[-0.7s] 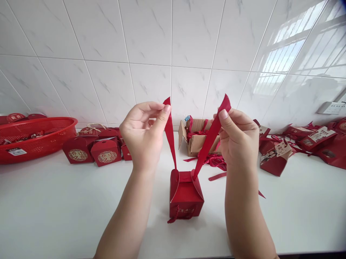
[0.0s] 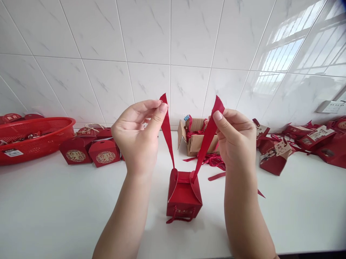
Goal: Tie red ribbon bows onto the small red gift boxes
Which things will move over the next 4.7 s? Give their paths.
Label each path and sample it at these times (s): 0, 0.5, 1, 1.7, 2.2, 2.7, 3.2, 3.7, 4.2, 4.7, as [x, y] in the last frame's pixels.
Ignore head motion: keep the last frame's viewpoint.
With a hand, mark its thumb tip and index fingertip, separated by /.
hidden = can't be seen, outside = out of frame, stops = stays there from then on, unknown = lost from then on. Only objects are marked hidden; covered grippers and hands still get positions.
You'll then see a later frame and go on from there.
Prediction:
red satin ribbon: [195, 170] [194, 170] [191, 143] [196, 140] [192, 137] [188, 143] [190, 139] stops
left hand: [167, 106]/[162, 107] [169, 108]/[155, 96] [202, 126]/[193, 115] [196, 129]/[189, 132] [190, 134]/[193, 119] [186, 140]/[192, 116] [188, 136]/[194, 119] [188, 133]/[188, 138] [181, 129]/[180, 136] [169, 133]/[170, 139]
right hand: [218, 115]/[216, 114] [220, 114]/[218, 113] [197, 130]/[192, 134] [198, 120]/[187, 131] [204, 117]/[192, 127] [199, 140]/[191, 145] [201, 132]/[189, 135] [203, 131]/[190, 133] [207, 124]/[200, 130] [209, 126]/[206, 136]

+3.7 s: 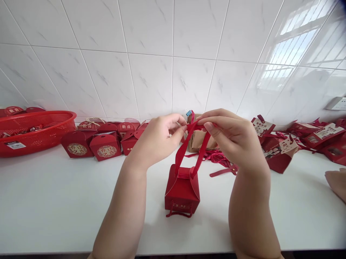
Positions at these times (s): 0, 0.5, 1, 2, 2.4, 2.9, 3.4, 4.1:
small red gift box with cord handle: [182, 191] [182, 191] [182, 191] [182, 191] [182, 191] [182, 191] [183, 196] [180, 177]
red satin ribbon: [192, 130] [196, 130] [194, 130] [191, 144] [188, 152] [188, 156] [188, 160] [182, 155]
left hand: [191, 127]/[191, 133] [184, 123]/[183, 130] [171, 126]/[172, 133] [151, 133]/[144, 137] [149, 128]/[145, 133] [171, 110]/[171, 118] [175, 125]/[170, 132] [159, 121]/[153, 124]
right hand: [208, 124]/[194, 127] [213, 117]/[204, 123] [215, 120]/[210, 131] [228, 144]/[242, 158] [233, 153]/[246, 164] [233, 130]/[243, 151] [225, 164]/[237, 175] [207, 155]/[224, 166]

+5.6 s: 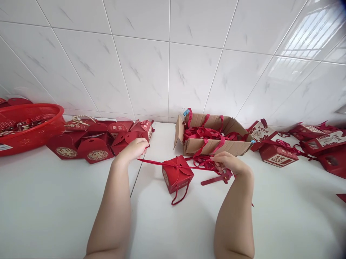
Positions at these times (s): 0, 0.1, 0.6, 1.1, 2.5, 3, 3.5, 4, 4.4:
red satin ribbon: [178, 166] [178, 166] [179, 166] [178, 163] [173, 162] [171, 162] [173, 156] [172, 158] [175, 165]
left hand: [148, 147]/[144, 148] [148, 148]/[145, 149] [147, 146]/[141, 145] [140, 135]/[135, 136] [125, 127]/[126, 131] [151, 130]/[150, 126] [167, 154]/[170, 118] [166, 148]/[166, 117] [156, 137]/[158, 133]
right hand: [209, 158]/[221, 166] [210, 158]/[222, 167] [216, 161]/[227, 168] [220, 161]/[233, 174] [230, 136]/[230, 148] [208, 139]/[202, 124] [186, 149]/[186, 121] [189, 145]/[191, 119] [209, 140]/[209, 127]

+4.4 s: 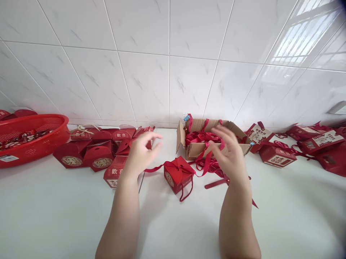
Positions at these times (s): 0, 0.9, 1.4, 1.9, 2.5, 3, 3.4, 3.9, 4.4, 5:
small red gift box with cord handle: [179, 176] [179, 176] [179, 176] [176, 177] [177, 177] [176, 178] [176, 178] [175, 179] [176, 191] [179, 235]
red satin ribbon: [180, 168] [181, 167] [181, 169] [181, 169] [179, 157] [178, 161] [177, 160] [177, 163] [182, 168] [187, 195]
left hand: [162, 143]/[163, 139] [174, 166]/[173, 167] [174, 166]/[173, 167] [171, 171]/[171, 171] [181, 159]/[177, 162] [175, 160]/[171, 165] [173, 165]/[171, 165] [177, 157]/[170, 165] [179, 158]/[176, 165] [185, 182]/[185, 191]
right hand: [212, 143]/[210, 131] [189, 161]/[187, 160] [189, 172]/[190, 171] [191, 168]/[191, 164] [185, 158]/[181, 152] [179, 164]/[178, 165] [178, 163]/[176, 166] [178, 159]/[177, 157] [181, 160]/[177, 164] [182, 185]/[184, 182]

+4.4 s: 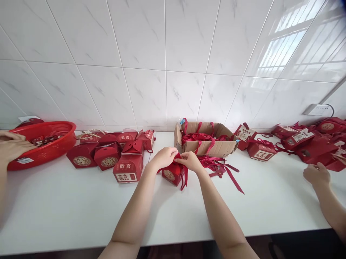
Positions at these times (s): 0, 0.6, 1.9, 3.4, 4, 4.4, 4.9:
small red gift box with cord handle: [174, 173] [177, 191] [180, 232] stops
red satin ribbon: [178, 159] [183, 176] [186, 208] [181, 203] [181, 201] [178, 200] [177, 201]
left hand: [176, 153]/[174, 159] [181, 170]/[181, 177] [184, 200]/[186, 200] [190, 200]/[189, 201] [179, 201]/[179, 203] [177, 201]/[178, 203] [176, 203]/[179, 203]
right hand: [178, 154]/[175, 159] [179, 174]/[181, 173] [187, 204]/[187, 201] [183, 209]/[180, 216] [184, 206]/[183, 201] [184, 210]/[179, 198] [183, 209]/[178, 194]

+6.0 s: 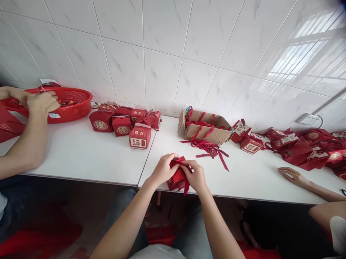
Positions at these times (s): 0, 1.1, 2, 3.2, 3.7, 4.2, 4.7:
left hand: [178, 164]/[180, 161] [179, 166]/[180, 165] [179, 166]/[180, 167] [176, 166]/[179, 166] [174, 169]/[177, 167] [177, 164]/[176, 168] [176, 163]/[173, 165]
right hand: [183, 166]/[180, 163] [183, 165]/[186, 165] [193, 165]/[189, 162] [184, 162]/[184, 163] [183, 165]/[183, 166] [182, 166]/[185, 168] [185, 165]/[187, 167]

